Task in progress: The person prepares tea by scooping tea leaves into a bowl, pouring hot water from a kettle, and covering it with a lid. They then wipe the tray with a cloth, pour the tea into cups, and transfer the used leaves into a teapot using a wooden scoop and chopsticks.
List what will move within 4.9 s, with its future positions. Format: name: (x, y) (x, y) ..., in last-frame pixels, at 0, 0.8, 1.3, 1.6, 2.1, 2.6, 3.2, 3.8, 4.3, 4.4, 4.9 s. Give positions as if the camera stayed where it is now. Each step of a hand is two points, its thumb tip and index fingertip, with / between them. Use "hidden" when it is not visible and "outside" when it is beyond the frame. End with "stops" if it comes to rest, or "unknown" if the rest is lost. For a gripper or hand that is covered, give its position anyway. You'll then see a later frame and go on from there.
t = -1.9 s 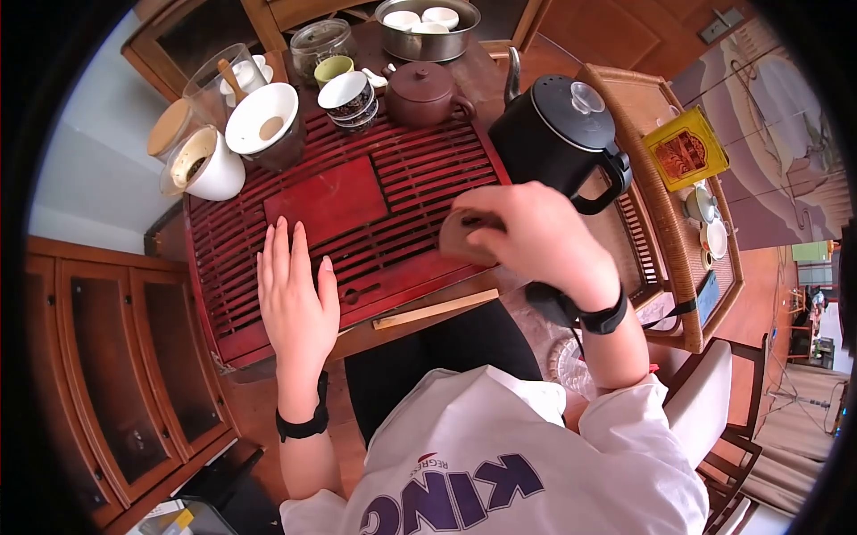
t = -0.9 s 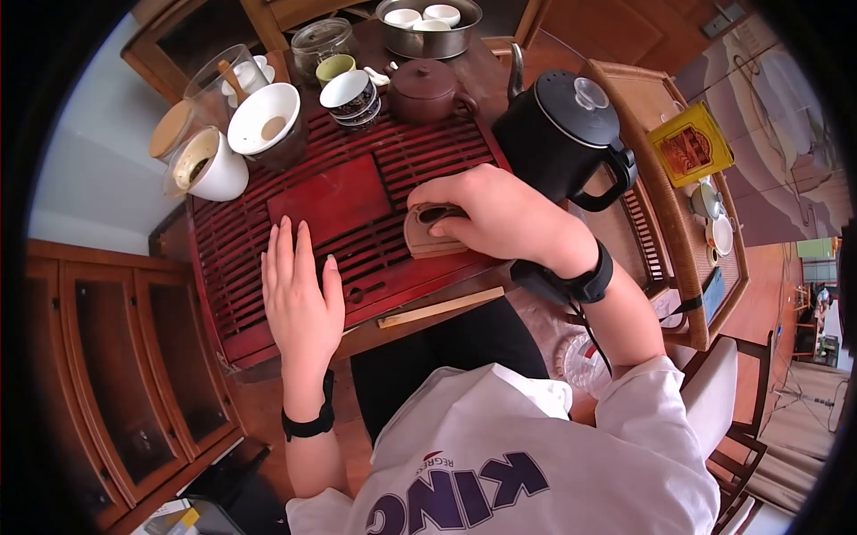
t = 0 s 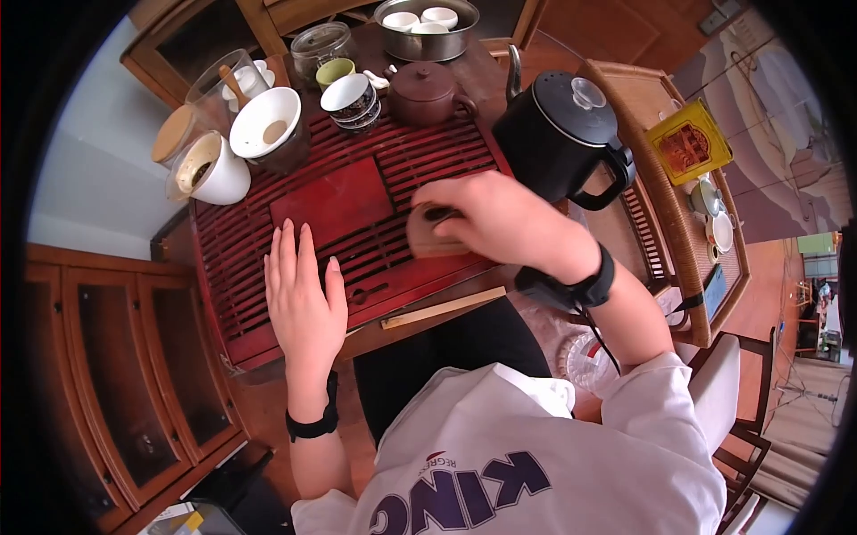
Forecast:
small brown wooden tray squeegee: (434, 229) (518, 208) (500, 214) (423, 243) (501, 236) (414, 270) (349, 280) (384, 286) (289, 330) (294, 326) (370, 300)
left hand: (328, 261)/(303, 225) (326, 261)/(304, 224) (325, 261)/(303, 225) (328, 261)/(303, 225) (328, 261)/(304, 226) (323, 262)/(308, 229) (368, 277)/(352, 254) (380, 287)/(363, 297) (289, 324)/(274, 331) (293, 322)/(278, 328) (365, 297)/(348, 283)
right hand: (446, 230)/(424, 200) (524, 213)/(519, 185) (508, 219)/(498, 192) (435, 245)/(428, 214) (510, 238)/(511, 209) (429, 277)/(432, 246) (365, 302)/(368, 284) (393, 217)/(422, 198) (391, 215)/(419, 199) stops

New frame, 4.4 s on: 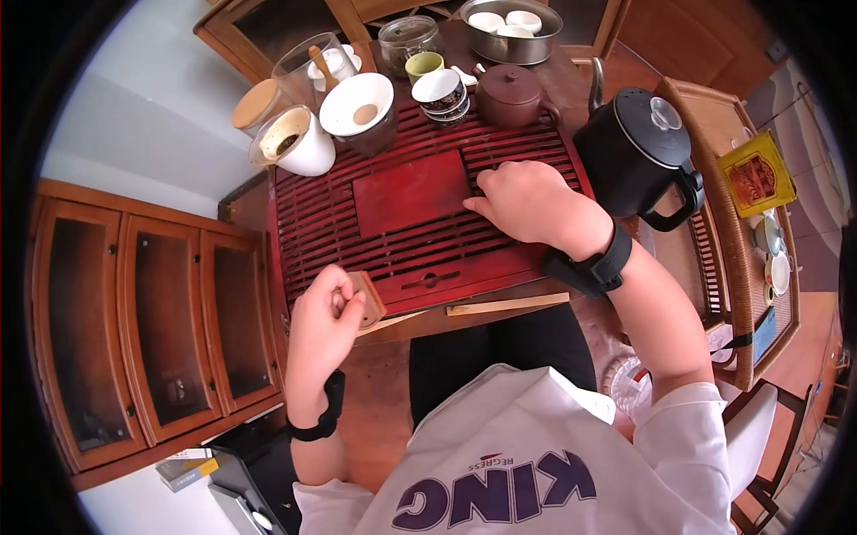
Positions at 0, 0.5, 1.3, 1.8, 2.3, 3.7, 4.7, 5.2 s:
small brown wooden tray squeegee: (362, 298) (441, 284) (381, 275) (336, 293) (277, 298) (507, 226) (419, 234) (561, 201)
left hand: (362, 294)/(346, 299) (436, 282)/(423, 265) (372, 267)/(354, 253) (330, 285)/(322, 274) (270, 286)/(263, 278) (421, 291)/(412, 274) (363, 286)/(360, 286) (377, 274)/(368, 285)
right hand: (471, 208)/(497, 198) (466, 211)/(497, 201) (395, 267)/(398, 240) (427, 278)/(425, 249) (528, 216)/(538, 176) (514, 221)/(511, 193) (424, 240)/(415, 215) (550, 203)/(553, 171)

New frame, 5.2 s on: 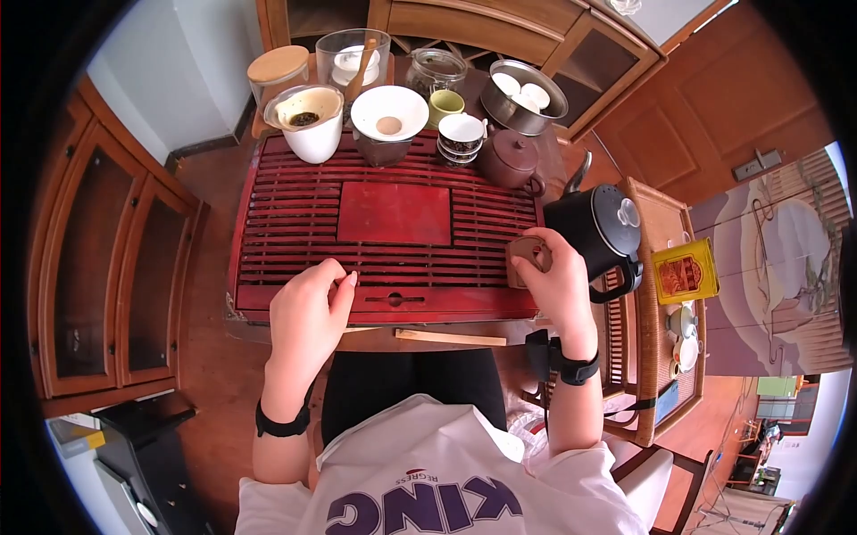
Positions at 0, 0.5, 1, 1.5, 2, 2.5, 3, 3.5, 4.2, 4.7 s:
small brown wooden tray squeegee: (526, 259) (550, 253) (415, 248) (370, 243) (498, 261) (496, 260) (442, 274) (365, 256) (254, 237) (382, 240)
left hand: (350, 279)/(338, 287) (351, 273)/(338, 286) (353, 273)/(341, 284) (350, 279)/(340, 286) (354, 274)/(341, 286) (460, 276)/(445, 259) (439, 280)/(425, 270) (356, 258)/(352, 241) (258, 239)/(251, 212) (373, 252)/(367, 219)
right hand: (518, 259)/(527, 233) (539, 257)/(546, 233) (426, 256)/(425, 245) (377, 248)/(372, 233) (496, 261)/(496, 235) (491, 263)/(496, 236) (432, 299)/(450, 242) (439, 291)/(458, 262) (435, 293)/(454, 289) (437, 292)/(455, 289)

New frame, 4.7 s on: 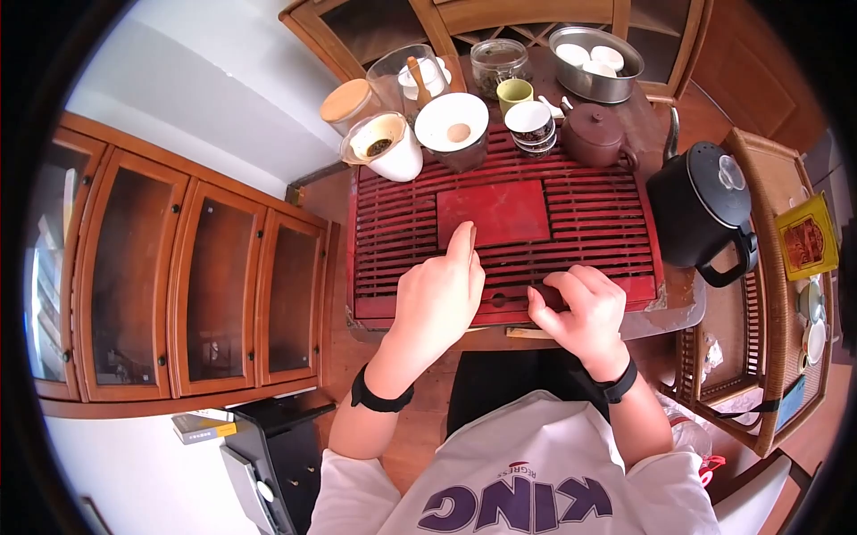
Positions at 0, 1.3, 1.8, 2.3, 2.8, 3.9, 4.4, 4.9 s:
small brown wooden tray squeegee: (473, 245) (338, 237) (381, 223) (433, 208) (470, 204) (456, 217) (503, 214) (561, 211)
left hand: (465, 258)/(456, 227) (333, 231)/(325, 217) (388, 230)/(380, 212) (438, 234)/(432, 194) (477, 225)/(468, 190) (462, 277)/(441, 249) (468, 283)/(442, 246) (468, 283)/(442, 244)
right hand: (533, 291)/(552, 286) (536, 289)/(554, 290) (535, 289)/(552, 289) (536, 288)/(550, 288) (537, 285)/(550, 283) (452, 208)/(453, 188) (501, 203)/(503, 185) (557, 202)/(558, 180)

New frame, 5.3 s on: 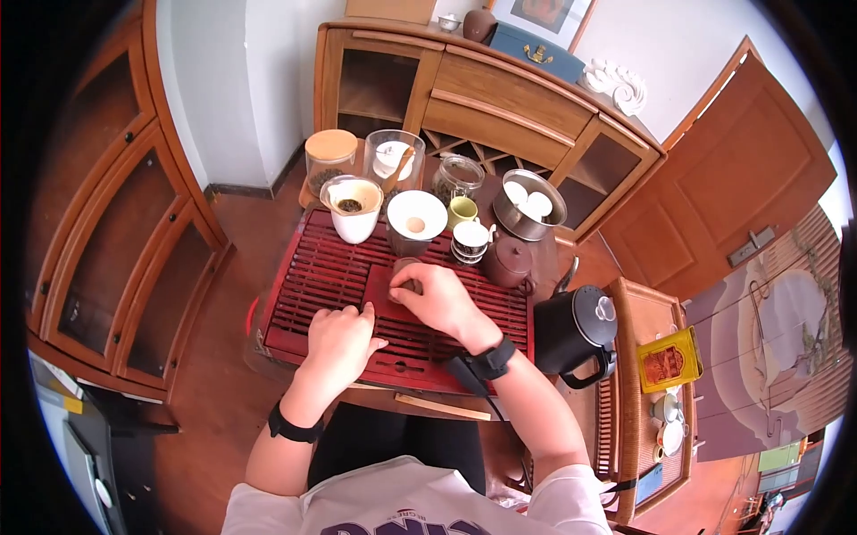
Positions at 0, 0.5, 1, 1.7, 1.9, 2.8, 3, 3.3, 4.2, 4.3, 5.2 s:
small brown wooden tray squeegee: (406, 280) (421, 292) (462, 303) (499, 313) (506, 315) (467, 348) (433, 345) (391, 329) (358, 315) (355, 315) (271, 303)
left hand: (380, 346)/(368, 309) (380, 346)/(368, 308) (379, 346)/(368, 306) (378, 346)/(368, 306) (378, 346)/(368, 306) (439, 369)/(420, 333) (441, 370)/(438, 337) (377, 332)/(379, 315) (356, 319)/(350, 288) (353, 320)/(347, 288) (267, 308)/(261, 279)
right hand: (395, 292)/(397, 286) (423, 299)/(417, 294) (464, 312)/(459, 306) (504, 320)/(498, 316) (512, 322)/(505, 320) (459, 356)/(475, 314) (426, 378)/(430, 340) (435, 373)/(452, 328) (437, 366)/(455, 351) stops

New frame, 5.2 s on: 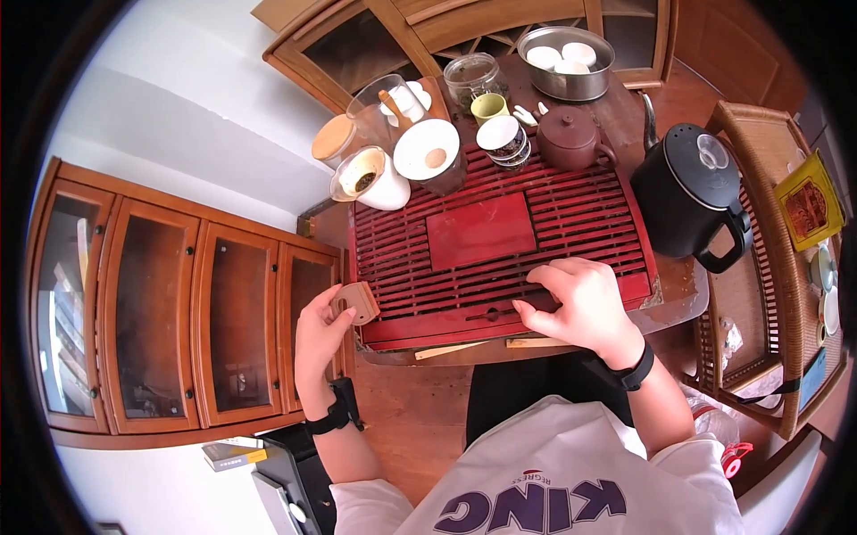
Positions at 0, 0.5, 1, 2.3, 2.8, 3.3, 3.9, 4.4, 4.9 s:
small brown wooden tray squeegee: (356, 304) (357, 282) hidden (443, 273) (449, 267) (507, 252) (531, 252) (570, 246) (604, 251)
left hand: (352, 311)/(339, 287) (363, 290)/(351, 264) (415, 284)/(404, 252) (462, 301)/(431, 250) (453, 307)/(432, 268) (457, 303)/(433, 268) (521, 282)/(512, 245) (562, 268)/(564, 233) (610, 275)/(599, 232)
right hand: (523, 306)/(541, 283) (521, 304)/(543, 284) (526, 303)/(540, 282) (427, 289)/(449, 263) (458, 285)/(459, 256) (513, 268)/(517, 246) (537, 265)/(542, 238) (562, 258)/(571, 230) (592, 266)/(605, 225)

